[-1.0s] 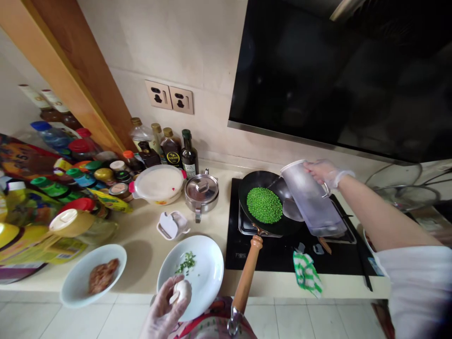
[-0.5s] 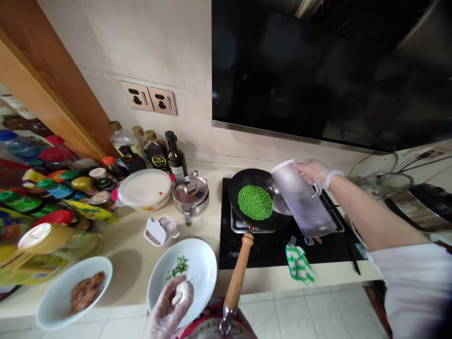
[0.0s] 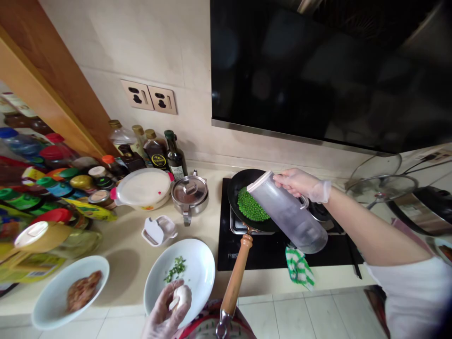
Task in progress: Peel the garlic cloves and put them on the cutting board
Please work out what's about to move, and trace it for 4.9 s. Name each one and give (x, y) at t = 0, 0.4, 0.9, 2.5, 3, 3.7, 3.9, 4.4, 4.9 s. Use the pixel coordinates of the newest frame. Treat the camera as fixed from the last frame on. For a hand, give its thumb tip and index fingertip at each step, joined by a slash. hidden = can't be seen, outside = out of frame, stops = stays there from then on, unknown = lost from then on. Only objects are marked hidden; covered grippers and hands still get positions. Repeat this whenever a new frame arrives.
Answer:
clear water pitcher with white lid: (286, 213) (322, 237) (341, 242) hidden (53, 213) (88, 226) stops
white garlic bulb: (187, 290) (191, 287) (201, 284) (143, 312) outside outside outside (226, 318) (268, 327)
right hand: (270, 177)/(280, 186) (302, 203)/(314, 212) (319, 203)/(332, 214) unknown

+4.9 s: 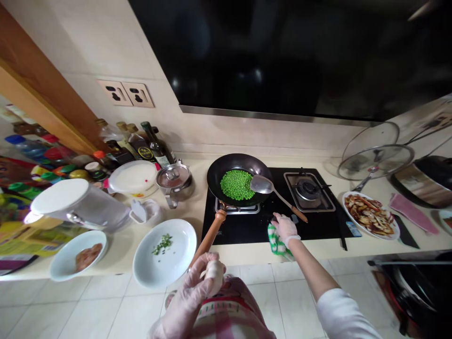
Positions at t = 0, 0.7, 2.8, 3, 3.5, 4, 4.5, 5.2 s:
white garlic bulb: (213, 272) (210, 282) (205, 284) (203, 283) (211, 279) (211, 275) (217, 274) (221, 269)
metal spatula with wooden handle: (278, 196) (278, 196) (271, 172) (260, 179) (256, 189) (274, 195) (258, 187) (265, 188)
left hand: (209, 279)/(217, 258) (208, 291)/(213, 268) (203, 294)/(212, 269) (202, 292)/(210, 269) (209, 290)/(217, 266) (210, 283)/(217, 263) (217, 284)/(222, 265) (222, 277)/(225, 259)
right hand: (274, 221)/(274, 214) (273, 221)/(275, 214) (299, 171)/(298, 171) (287, 176)/(288, 179) (290, 189)/(287, 187) (315, 198)/(310, 196) (289, 188)/(287, 191) (298, 190)/(295, 192)

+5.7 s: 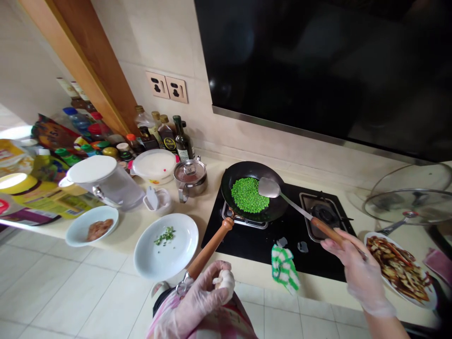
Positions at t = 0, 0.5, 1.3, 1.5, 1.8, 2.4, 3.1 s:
white garlic bulb: (225, 281) (225, 279) (227, 275) (226, 276) (225, 275) (223, 274) (230, 271)
metal spatula with wooden handle: (300, 211) (301, 216) (276, 196) (278, 195) (277, 196) (278, 194) (302, 211)
right hand: (342, 238)/(337, 230) (349, 248)/(343, 240) (308, 209)/(304, 204) (310, 210)/(307, 204) (312, 210)/(308, 205) (311, 208)/(307, 203) (349, 257)/(349, 251)

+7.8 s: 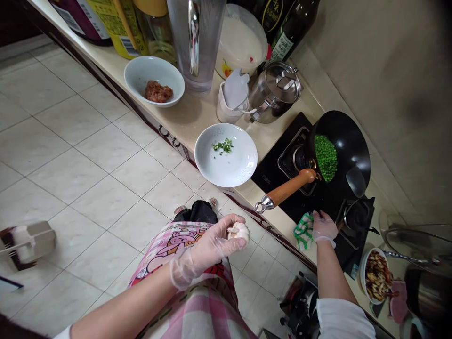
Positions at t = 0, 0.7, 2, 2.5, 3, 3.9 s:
white garlic bulb: (239, 234) (229, 229) hidden (288, 221) (133, 189) hidden
left hand: (250, 241)/(247, 225) (237, 236)/(237, 223) unknown

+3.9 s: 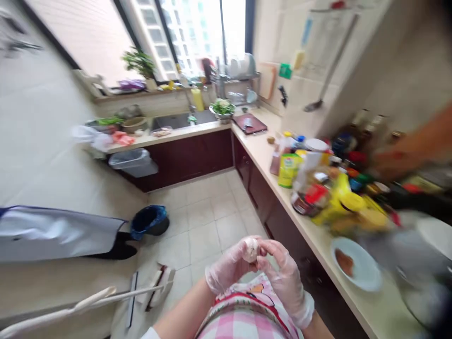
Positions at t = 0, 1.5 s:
white garlic bulb: (250, 250) (116, 139)
left hand: (248, 245)/(263, 242) (114, 136)/(116, 138)
right hand: (264, 260)/(261, 247) (119, 139)/(122, 140)

